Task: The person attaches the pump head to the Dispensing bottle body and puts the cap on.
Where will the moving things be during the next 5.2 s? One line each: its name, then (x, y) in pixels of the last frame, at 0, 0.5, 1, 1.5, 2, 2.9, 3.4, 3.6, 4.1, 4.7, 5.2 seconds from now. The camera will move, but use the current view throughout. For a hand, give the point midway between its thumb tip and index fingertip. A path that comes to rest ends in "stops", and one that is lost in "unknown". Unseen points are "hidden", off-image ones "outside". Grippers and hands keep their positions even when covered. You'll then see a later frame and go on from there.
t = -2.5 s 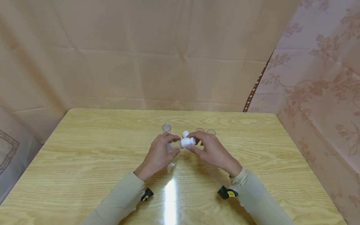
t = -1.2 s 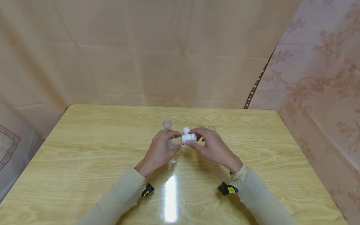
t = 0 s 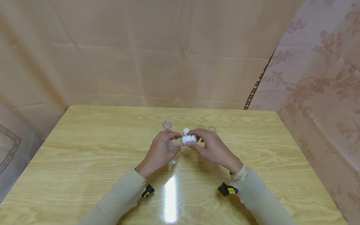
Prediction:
clear plastic cap: (201, 128) (201, 128) (201, 128) (201, 128) (201, 128) (201, 128) (199, 131) (199, 130) (199, 130) (198, 133) (198, 135)
right hand: (187, 140) (187, 141) (187, 141) (187, 140) (191, 139) (197, 129) (197, 130) (197, 131) (198, 129) (200, 132) (200, 134)

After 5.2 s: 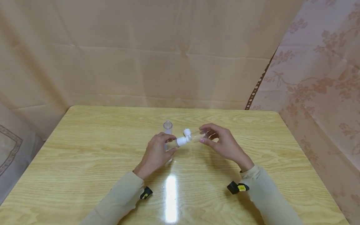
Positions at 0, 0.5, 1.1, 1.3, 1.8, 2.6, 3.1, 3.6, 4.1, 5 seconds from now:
clear dispensing bottle body: (171, 145) (173, 144) (176, 144) stops
white pump head: (182, 141) (186, 140) (189, 140) stops
clear plastic cap: (197, 136) (192, 138) (190, 140) (190, 139) (190, 139) (192, 139) stops
left hand: (176, 145) (179, 145) (182, 144) stops
right hand: (200, 135) (195, 137) (191, 139) stops

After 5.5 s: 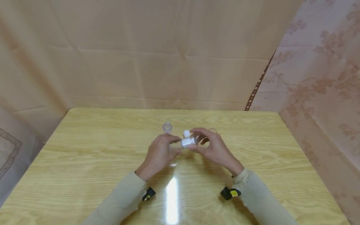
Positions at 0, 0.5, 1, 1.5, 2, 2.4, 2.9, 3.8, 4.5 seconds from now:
clear dispensing bottle body: (176, 146) (163, 145) (152, 134) (156, 130) (157, 127) stops
white pump head: (188, 142) (174, 139) (152, 124) (154, 120) (155, 118) stops
clear plastic cap: (190, 142) (175, 139) (152, 122) (154, 119) (155, 116) stops
left hand: (182, 147) (170, 144) (154, 129) (158, 125) (159, 123) (159, 122) (159, 121) (156, 122) (155, 128)
right hand: (190, 140) (195, 141) (196, 143) (196, 145) (195, 145) (195, 146) (195, 146) (196, 148) (197, 149)

